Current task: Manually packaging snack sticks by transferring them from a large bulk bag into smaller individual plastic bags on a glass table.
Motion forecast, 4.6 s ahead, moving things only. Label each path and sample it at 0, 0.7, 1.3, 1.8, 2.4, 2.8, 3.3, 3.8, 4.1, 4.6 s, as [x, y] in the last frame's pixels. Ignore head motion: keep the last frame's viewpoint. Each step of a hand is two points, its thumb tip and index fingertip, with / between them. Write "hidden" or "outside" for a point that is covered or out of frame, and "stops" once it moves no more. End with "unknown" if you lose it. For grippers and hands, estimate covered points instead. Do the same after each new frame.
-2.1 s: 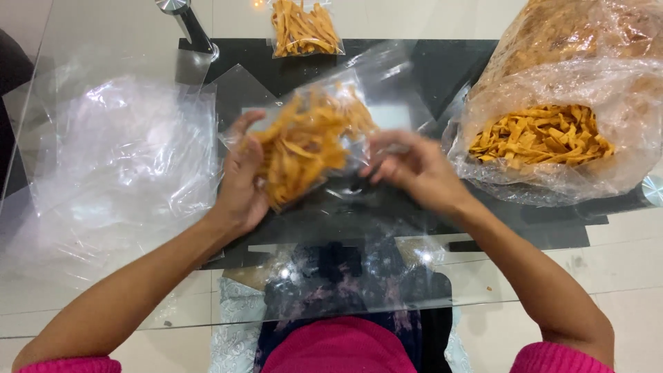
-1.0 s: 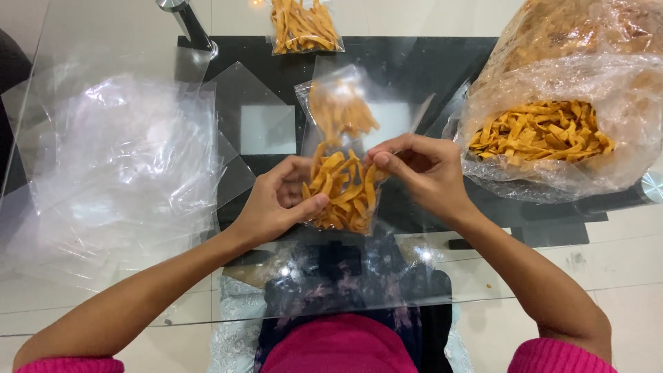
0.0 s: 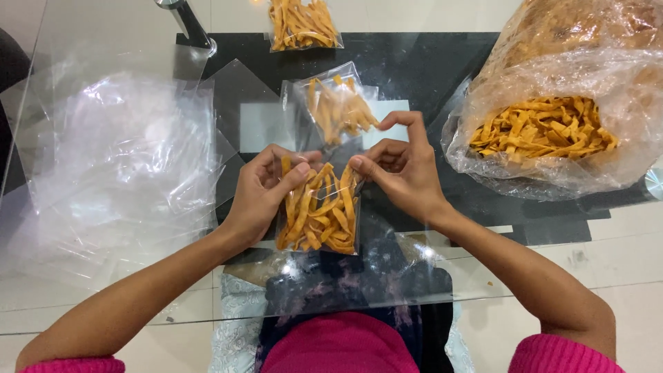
small clear bag filled with snack sticks: [321, 197] [326, 195] [329, 200] [334, 200] [336, 198] [327, 180] [334, 187] [348, 25] [371, 9] hidden
small clear plastic bag: hidden hidden hidden hidden hidden hidden hidden hidden [225, 141] [242, 142]
left hand: [310, 164]/[307, 162] [311, 175]/[301, 130] [306, 172]/[305, 140] [299, 162]/[303, 147] [303, 165]/[301, 172] [283, 148]/[286, 147] [321, 186]/[310, 157] [271, 138]/[253, 105] [219, 120]/[207, 100] [256, 156]/[251, 137]
right hand: [354, 160]/[377, 129] [362, 156]/[355, 133] [361, 161]/[357, 141] [366, 149]/[362, 139] [362, 148]/[362, 130] [338, 198]/[358, 114] [341, 188]/[343, 141] [362, 22]/outside outside [333, 5]/outside

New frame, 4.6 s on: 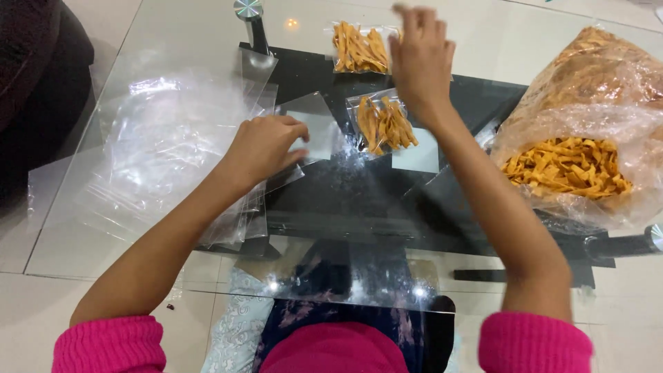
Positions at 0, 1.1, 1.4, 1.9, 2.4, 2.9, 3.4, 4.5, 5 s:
small clear plastic bag: [295, 140] [340, 198] [345, 196] [365, 167] [367, 179] [367, 173] [365, 171] [369, 178] [370, 170]
orange snack stick: hidden hidden hidden hidden hidden hidden hidden [396, 165] [338, 174]
left hand: [306, 154]/[303, 137] [353, 177]/[351, 175] [354, 180]/[353, 170] [357, 173]/[351, 129] [368, 209]/[374, 142] [348, 157]/[363, 145] [347, 160]/[363, 144] [353, 165]/[371, 151] [345, 155]/[364, 139]
right hand: [397, 39]/[398, 12] [400, 183]/[409, 164] [401, 188]/[404, 170] [409, 183]/[409, 147] [408, 194]/[435, 137] [449, 175]/[444, 141] [551, 155]/[545, 172] [432, 183]/[416, 170] [556, 165]/[560, 172]

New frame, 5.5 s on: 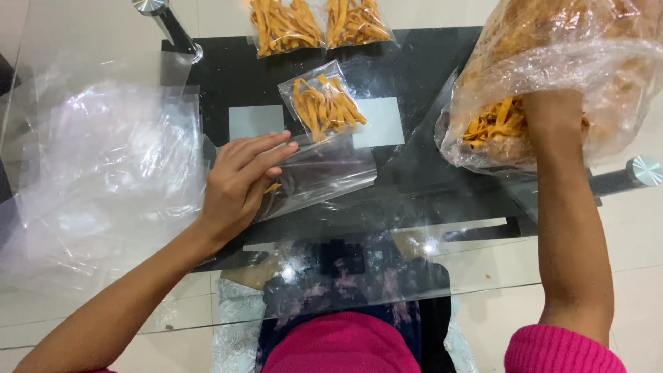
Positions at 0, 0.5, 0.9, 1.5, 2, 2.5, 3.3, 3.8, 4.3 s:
small clear plastic bag: [309, 176] [306, 174] [311, 176] [311, 183] [301, 164] [308, 167] [305, 169] [310, 174] [293, 155]
orange snack stick: hidden hidden [410, 150] [335, 160] [308, 168] [283, 175] [280, 175] [287, 178] [266, 157]
orange snack stick: hidden hidden hidden hidden hidden hidden hidden [374, 151] [258, 169]
left hand: [278, 165]/[298, 145] [278, 165]/[291, 145] [283, 168]/[296, 148] [289, 175]/[306, 154] [263, 152]/[275, 130] [274, 160]/[287, 138] [275, 161]/[288, 138] [281, 167]/[295, 141] [258, 148]/[263, 121]
right hand: [512, 80]/[518, 89] [517, 98]/[527, 108] [444, 149]/[452, 149] [369, 171]/[366, 163] [477, 124]/[490, 126] [494, 121]/[512, 131] [514, 110]/[506, 125] [392, 160]/[392, 153] [469, 144]/[482, 161]

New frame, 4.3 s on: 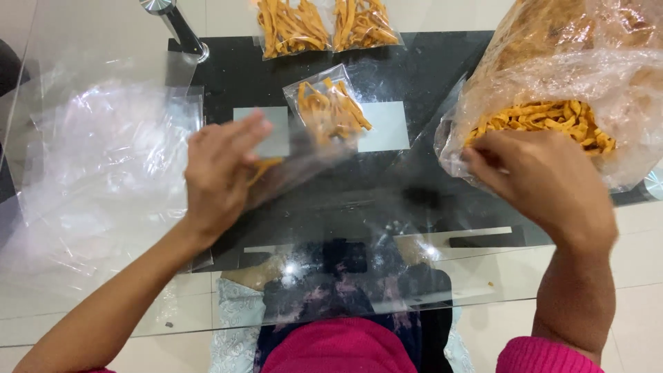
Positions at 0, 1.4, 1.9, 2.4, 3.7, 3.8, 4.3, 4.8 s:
small clear plastic bag: [292, 161] [303, 179] [305, 177] [304, 177] [298, 169] [302, 171] [299, 175] [305, 186]
orange snack stick: [265, 163] [276, 186] [278, 185] [279, 185] hidden hidden hidden hidden
orange snack stick: [257, 174] [266, 196] [267, 196] [268, 195] hidden hidden hidden hidden
orange snack stick: hidden hidden hidden hidden [300, 174] [303, 179] [301, 181] [307, 190]
left hand: [257, 153]/[263, 126] [270, 165]/[285, 144] [271, 165]/[286, 143] [271, 165]/[287, 143] [258, 157]/[269, 131] [262, 158]/[275, 135] [267, 162]/[281, 139] [280, 173]/[293, 149]
right hand: [473, 153]/[486, 171] [545, 108]/[547, 118] [531, 102]/[520, 132] [532, 123]/[525, 143] [512, 120]/[511, 116] [535, 121]/[526, 133] [493, 138]/[501, 142] [395, 180]/[385, 175]

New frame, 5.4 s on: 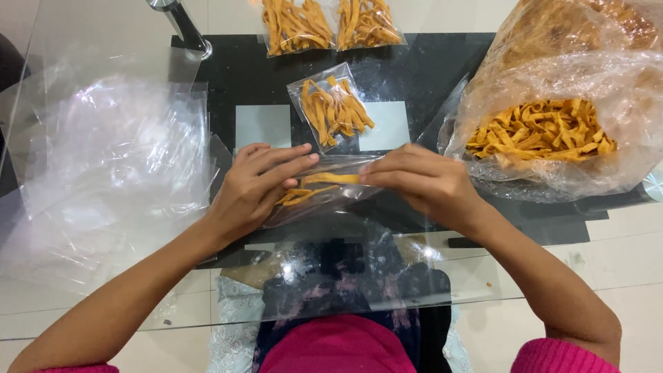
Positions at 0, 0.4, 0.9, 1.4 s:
small clear plastic bag: [314, 189] [309, 185] [309, 174] [308, 184]
orange snack stick: [333, 178] [314, 188] hidden hidden
left hand: [294, 182]/[316, 161] [287, 174]/[305, 148] [283, 163]/[300, 138] [294, 171]/[287, 147]
right hand: [379, 174]/[363, 183] [378, 191]/[357, 176] [389, 165]/[386, 155] [364, 186]/[361, 139]

